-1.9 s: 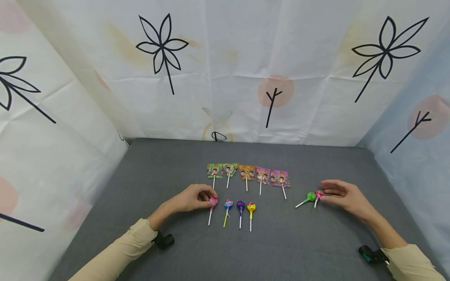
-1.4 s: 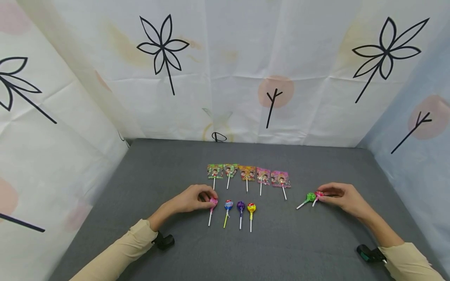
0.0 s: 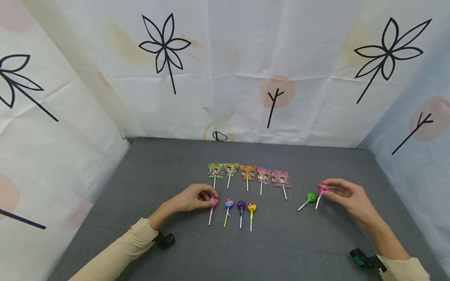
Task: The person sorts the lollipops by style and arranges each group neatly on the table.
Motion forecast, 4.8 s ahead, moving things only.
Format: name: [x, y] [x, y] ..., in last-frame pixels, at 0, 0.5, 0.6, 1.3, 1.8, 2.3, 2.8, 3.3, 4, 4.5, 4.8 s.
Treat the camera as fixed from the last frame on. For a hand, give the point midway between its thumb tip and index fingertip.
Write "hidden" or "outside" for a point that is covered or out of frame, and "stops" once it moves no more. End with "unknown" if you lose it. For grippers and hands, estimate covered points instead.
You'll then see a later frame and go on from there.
round pink lollipop: [322, 192] [305, 197] [302, 198] [289, 208] [283, 211] [272, 212] [265, 212] stops
right hand: [323, 190] [307, 194] [304, 195] [288, 204] [281, 208] [271, 210] [264, 209] [261, 209] [262, 210] [276, 203] [292, 198]

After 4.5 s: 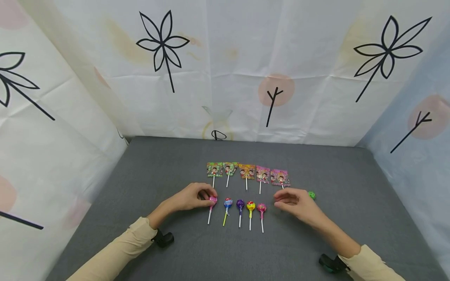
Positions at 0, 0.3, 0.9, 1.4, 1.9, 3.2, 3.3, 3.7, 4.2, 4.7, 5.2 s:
round green lollipop: [311, 195] [311, 195] [311, 195] [311, 195] [311, 195] [310, 196] [311, 196] [309, 199] [299, 201] [287, 206] [276, 210]
right hand: [275, 202] [291, 197] [314, 193] [320, 191] [314, 193] [312, 194] [313, 194] [310, 195] [299, 198] [286, 203] [276, 207]

